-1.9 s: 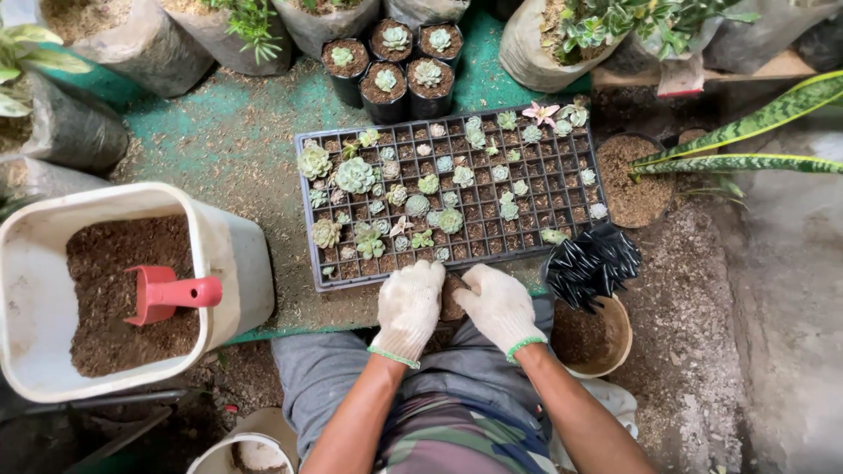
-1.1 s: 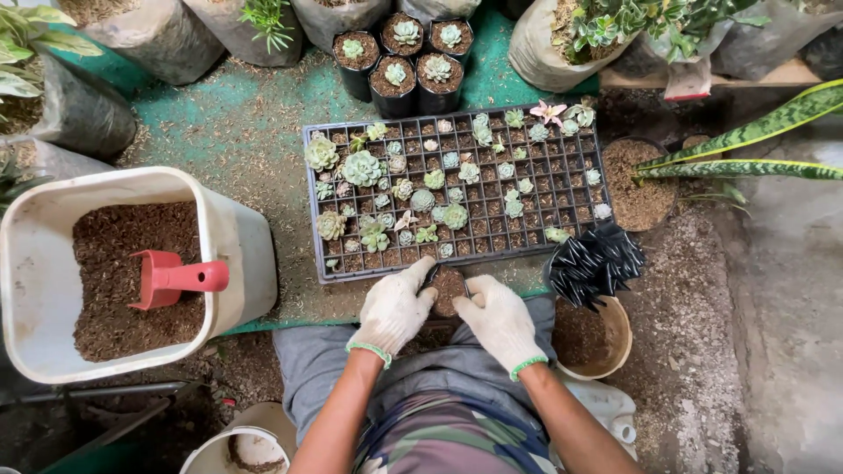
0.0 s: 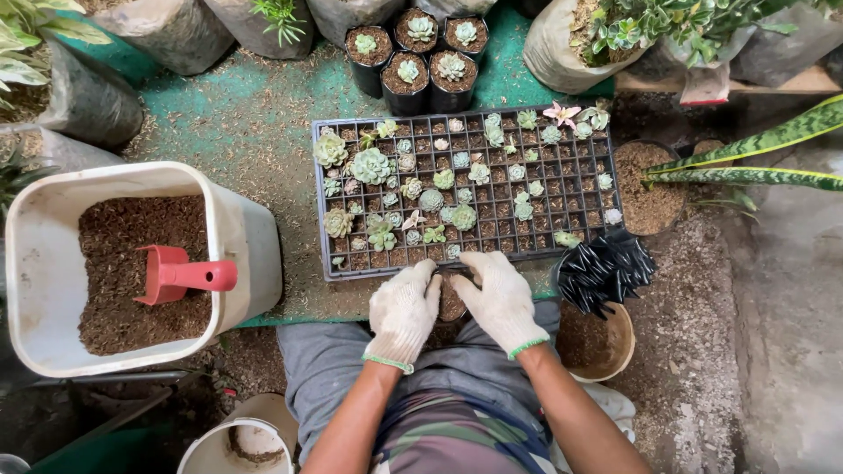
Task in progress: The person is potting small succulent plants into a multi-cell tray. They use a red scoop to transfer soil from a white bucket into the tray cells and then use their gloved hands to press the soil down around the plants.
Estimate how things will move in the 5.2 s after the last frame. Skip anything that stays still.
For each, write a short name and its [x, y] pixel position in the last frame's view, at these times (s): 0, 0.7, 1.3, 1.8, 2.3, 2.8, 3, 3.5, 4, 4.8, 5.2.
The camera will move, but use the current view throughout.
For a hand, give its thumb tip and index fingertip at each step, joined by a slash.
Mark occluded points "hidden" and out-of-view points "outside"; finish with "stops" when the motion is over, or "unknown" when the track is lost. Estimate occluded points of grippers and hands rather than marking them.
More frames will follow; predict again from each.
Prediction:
red plastic scoop: [180, 275] [180, 275] [116, 279] [114, 273] [110, 291] [148, 272] [207, 262] [493, 290] [492, 300] [502, 296] [504, 293]
left hand: [436, 279]/[432, 275] [317, 288]/[310, 263] [15, 293]/[29, 278] [8, 298]/outside outside outside outside [377, 297]/[385, 272] [409, 295]/[417, 269] [438, 313]/[435, 298] [442, 301]/[446, 298]
right hand: [453, 281]/[460, 261] [410, 283]/[412, 254] [155, 261]/[149, 258] [155, 268]/[144, 272] [138, 274]/[147, 277] [184, 294]/[200, 286] [241, 299]/[241, 254] [534, 321]/[518, 289] [537, 322]/[542, 300] [546, 323]/[553, 304] [553, 320]/[554, 303]

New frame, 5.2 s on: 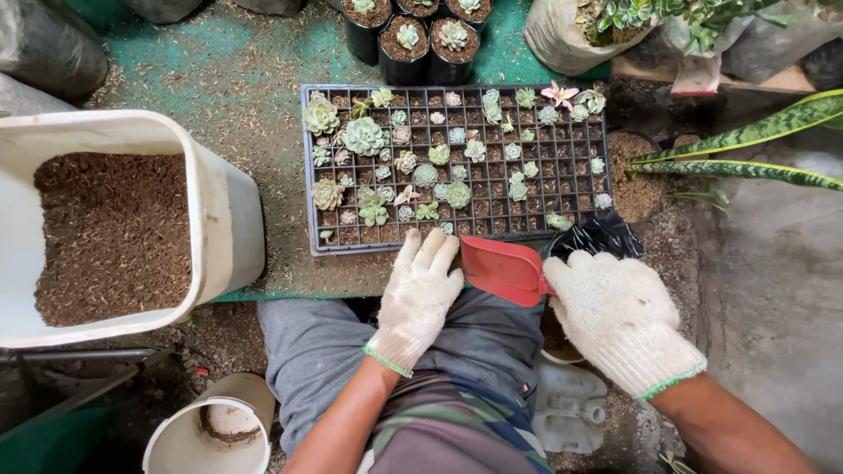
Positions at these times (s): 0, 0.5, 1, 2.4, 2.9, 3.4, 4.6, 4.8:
red plastic scoop: [510, 270] [503, 268] [497, 272] [161, 263] [191, 218] [490, 256] [372, 223] [182, 240]
left hand: [449, 276]/[453, 273] [458, 296]/[449, 296] [432, 284]/[430, 262] outside outside [349, 281]/[358, 237] [390, 271]/[388, 249] [385, 274]/[377, 270]
right hand: [563, 296]/[564, 279] [556, 292]/[558, 281] [556, 298]/[558, 276] [138, 246]/[156, 253] [199, 262]/[199, 234] [539, 299]/[518, 261] [440, 304]/[389, 232] [225, 311]/[197, 273]

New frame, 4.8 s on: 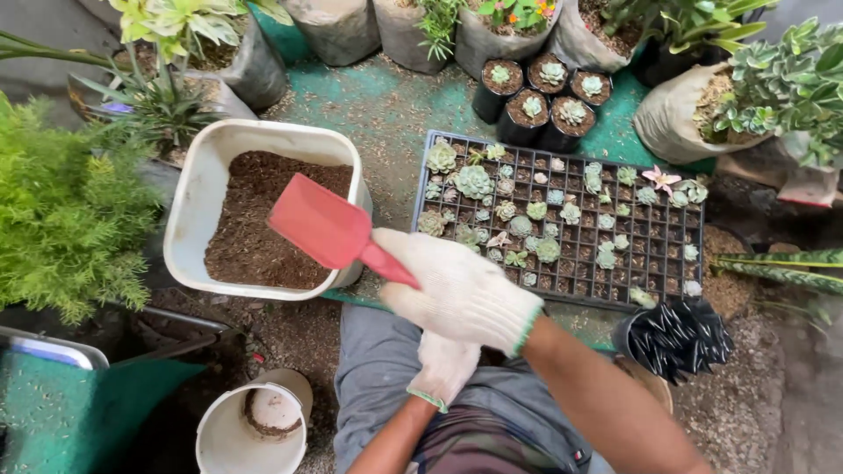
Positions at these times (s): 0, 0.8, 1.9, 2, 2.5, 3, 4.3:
red plastic scoop: [337, 232] [319, 223] stops
left hand: [467, 308]/[458, 304] [525, 326]/[508, 296] [532, 315]/[510, 292] [534, 322]/[508, 295] [525, 326]/[507, 294] [524, 308]/[516, 287] [523, 305]/[521, 295]
right hand: [392, 291]/[372, 258] [543, 329]/[556, 305] [543, 324]/[554, 313] [538, 329]/[547, 316] [544, 329]/[546, 310] [537, 316]/[541, 305] [524, 305]/[528, 299]

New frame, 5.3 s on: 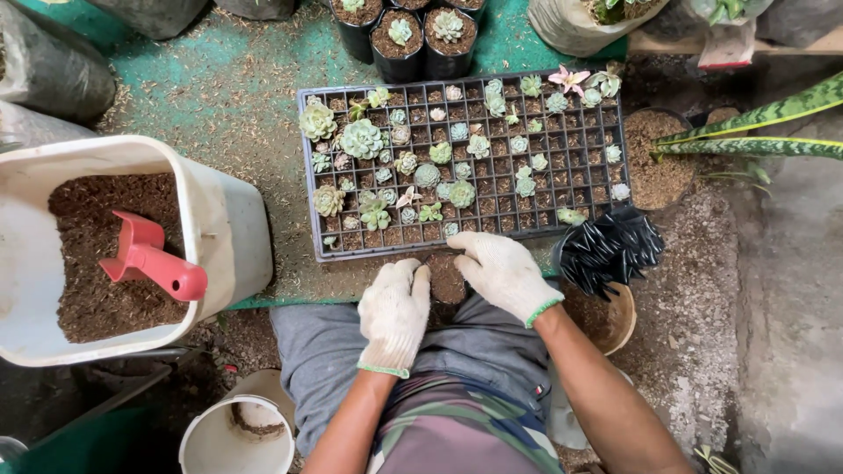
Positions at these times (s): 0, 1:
left hand: [425, 267]/[419, 265] [437, 259]/[433, 255]

